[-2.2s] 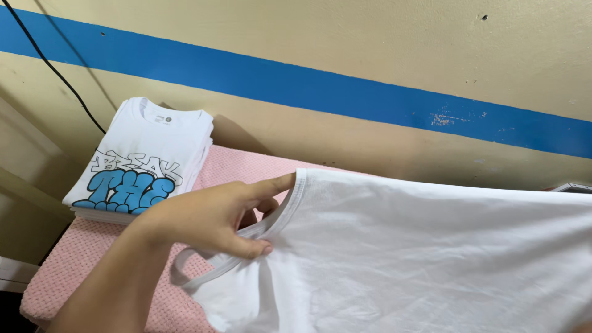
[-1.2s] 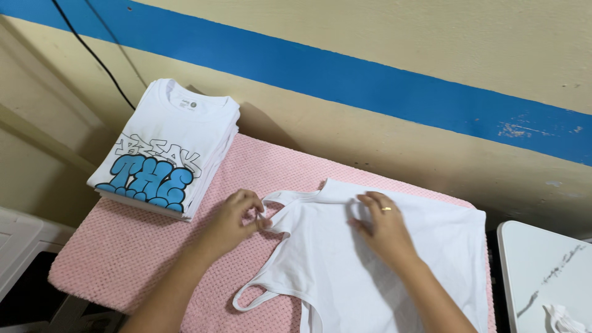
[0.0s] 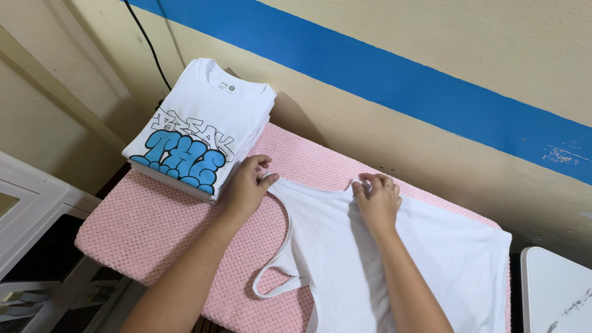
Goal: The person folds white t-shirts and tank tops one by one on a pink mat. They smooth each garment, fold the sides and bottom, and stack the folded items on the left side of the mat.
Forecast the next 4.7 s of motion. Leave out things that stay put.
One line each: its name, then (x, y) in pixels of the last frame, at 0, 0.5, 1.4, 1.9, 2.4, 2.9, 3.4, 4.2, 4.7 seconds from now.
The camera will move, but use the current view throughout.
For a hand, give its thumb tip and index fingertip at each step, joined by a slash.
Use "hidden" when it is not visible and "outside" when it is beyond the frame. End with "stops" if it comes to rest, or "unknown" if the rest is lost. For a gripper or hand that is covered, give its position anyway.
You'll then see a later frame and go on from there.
white tank top: (393, 264) (392, 275) (377, 263) (375, 259) (373, 259) (382, 261) (384, 275) (395, 283) (388, 278)
left hand: (278, 178)/(270, 162) (282, 178)/(272, 166) (268, 278)/(261, 272) (272, 266)/(273, 254) (261, 242)/(265, 221) (254, 245)/(248, 226) (288, 303)/(302, 287) outside outside
right hand: (357, 185)/(363, 181) (357, 187)/(369, 180) (273, 293)/(272, 281) (279, 277)/(278, 278) (254, 309)/(249, 297) (302, 330)/(304, 304) outside/(398, 330) outside outside

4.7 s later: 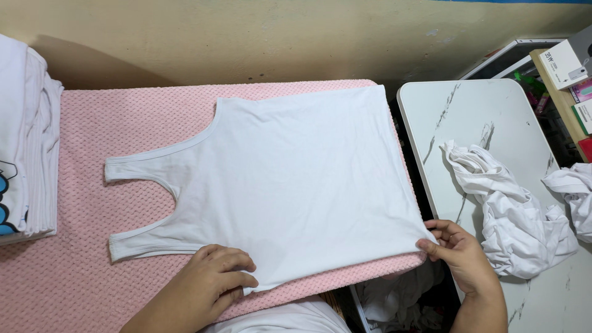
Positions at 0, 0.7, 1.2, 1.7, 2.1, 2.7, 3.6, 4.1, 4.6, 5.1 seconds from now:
white tank top: (291, 185) (286, 185) (290, 187) (299, 187) (287, 189) (292, 185) (285, 192) (286, 193) (286, 206) (289, 211)
left hand: (247, 298)/(254, 289) (246, 298)/(250, 294) (235, 301)/(247, 289) (123, 156)/(108, 143) (114, 145)/(104, 136) (128, 147)/(124, 135) (227, 109)/(219, 102) (222, 109)/(218, 104) (225, 179)/(225, 171) (267, 182)/(250, 173)
right hand: (424, 239)/(426, 226) (412, 236)/(423, 236) (416, 233)/(427, 229) (280, 234)/(275, 213) (144, 294)/(133, 250) (188, 230)/(177, 195) (372, 101)/(373, 92) (382, 101)/(385, 97) (399, 158)/(398, 151) (372, 152)/(379, 150)

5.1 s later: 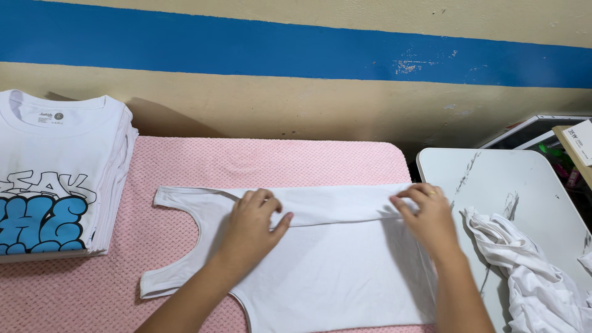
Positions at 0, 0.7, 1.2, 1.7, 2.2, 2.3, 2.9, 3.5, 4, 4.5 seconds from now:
white tank top: (310, 254) (309, 255) (309, 256) (304, 258) (307, 251) (307, 252) (306, 231) (301, 232) (314, 228) (312, 227)
left hand: (291, 224)/(277, 215) (259, 232)/(263, 223) (309, 216)/(310, 190) (256, 216)/(248, 189) outside/(273, 320) outside/(268, 325) (270, 247)/(263, 224) (278, 248)/(279, 226) (312, 247)/(304, 210) (311, 249)/(301, 209)
right hand: (392, 203)/(399, 201) (422, 216)/(425, 204) (315, 216)/(318, 190) (398, 210)/(406, 192) (435, 319)/(439, 297) (440, 313)/(443, 298) (429, 227)/(439, 218) (385, 223)/(393, 208) (355, 226)/(367, 201) (400, 197)/(409, 178)

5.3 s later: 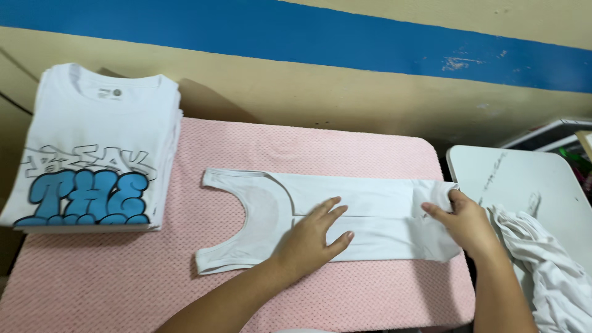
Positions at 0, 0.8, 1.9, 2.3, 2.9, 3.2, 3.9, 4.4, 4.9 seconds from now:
white tank top: (338, 220) (275, 219) (225, 232) (83, 83) (111, 141) (114, 145) (88, 136) (83, 126) (94, 148)
left hand: (350, 236)/(341, 207) (231, 233)/(222, 199) (179, 218)/(228, 197) outside/(62, 54) (83, 181)/(98, 165) (62, 190)/(39, 185) (129, 200)/(96, 168) (109, 172)/(109, 158) (170, 226)/(143, 179)
right hand: (421, 206)/(437, 197) (339, 216)/(349, 206) (286, 210)/(272, 210) (157, 85)/(135, 65) (167, 161)/(163, 137) (163, 188)/(179, 150) (152, 170)/(167, 138) (181, 133)/(168, 137) (123, 115)/(123, 90)

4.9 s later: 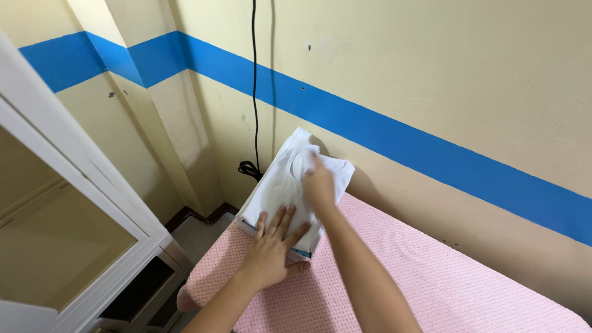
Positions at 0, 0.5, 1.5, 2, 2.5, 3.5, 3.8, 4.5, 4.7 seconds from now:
white tank top: (291, 190) (283, 191) (290, 193) (307, 191) (318, 195) stops
left hand: (309, 268)/(307, 222) (308, 267)/(303, 224) (309, 272)/(313, 236) (325, 284)/(327, 243) outside outside/(394, 330) outside/(374, 316) outside/(468, 324) outside/(492, 308)
right hand: (309, 172)/(316, 156) (286, 185)/(280, 163) (292, 189)/(287, 168) (376, 226)/(372, 217) outside outside outside unknown

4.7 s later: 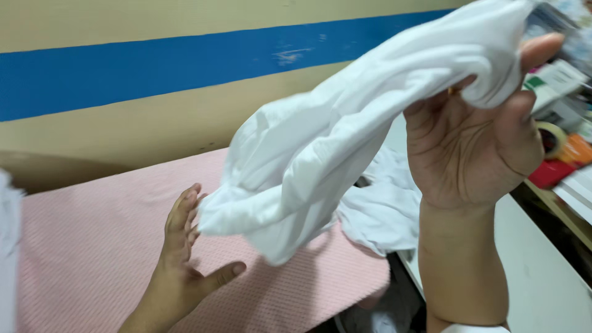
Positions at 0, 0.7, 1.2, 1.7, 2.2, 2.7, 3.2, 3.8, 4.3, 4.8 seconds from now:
white tank top: (333, 139) (251, 256) (240, 253) (206, 246) (188, 228) (209, 202) (215, 213) (259, 179) outside (185, 213)
left hand: (237, 266)/(196, 198) (235, 272)/(224, 256) (221, 237)/(214, 226) (175, 236)/(201, 221) (150, 258)/(153, 230) (21, 273)/outside (163, 252)/(167, 203) (188, 241)/(187, 228) outside (241, 293)/(243, 267)
right hand: (510, 104)/(524, 60) (273, 249)/(261, 220) (253, 222)/(245, 203) (238, 207)/(236, 182) (282, 156)/(281, 171) (363, 109)/(363, 125) (216, 247)/(220, 210) (314, 101)/(331, 96) (175, 11)/(157, 6) (297, 107)/(300, 106)

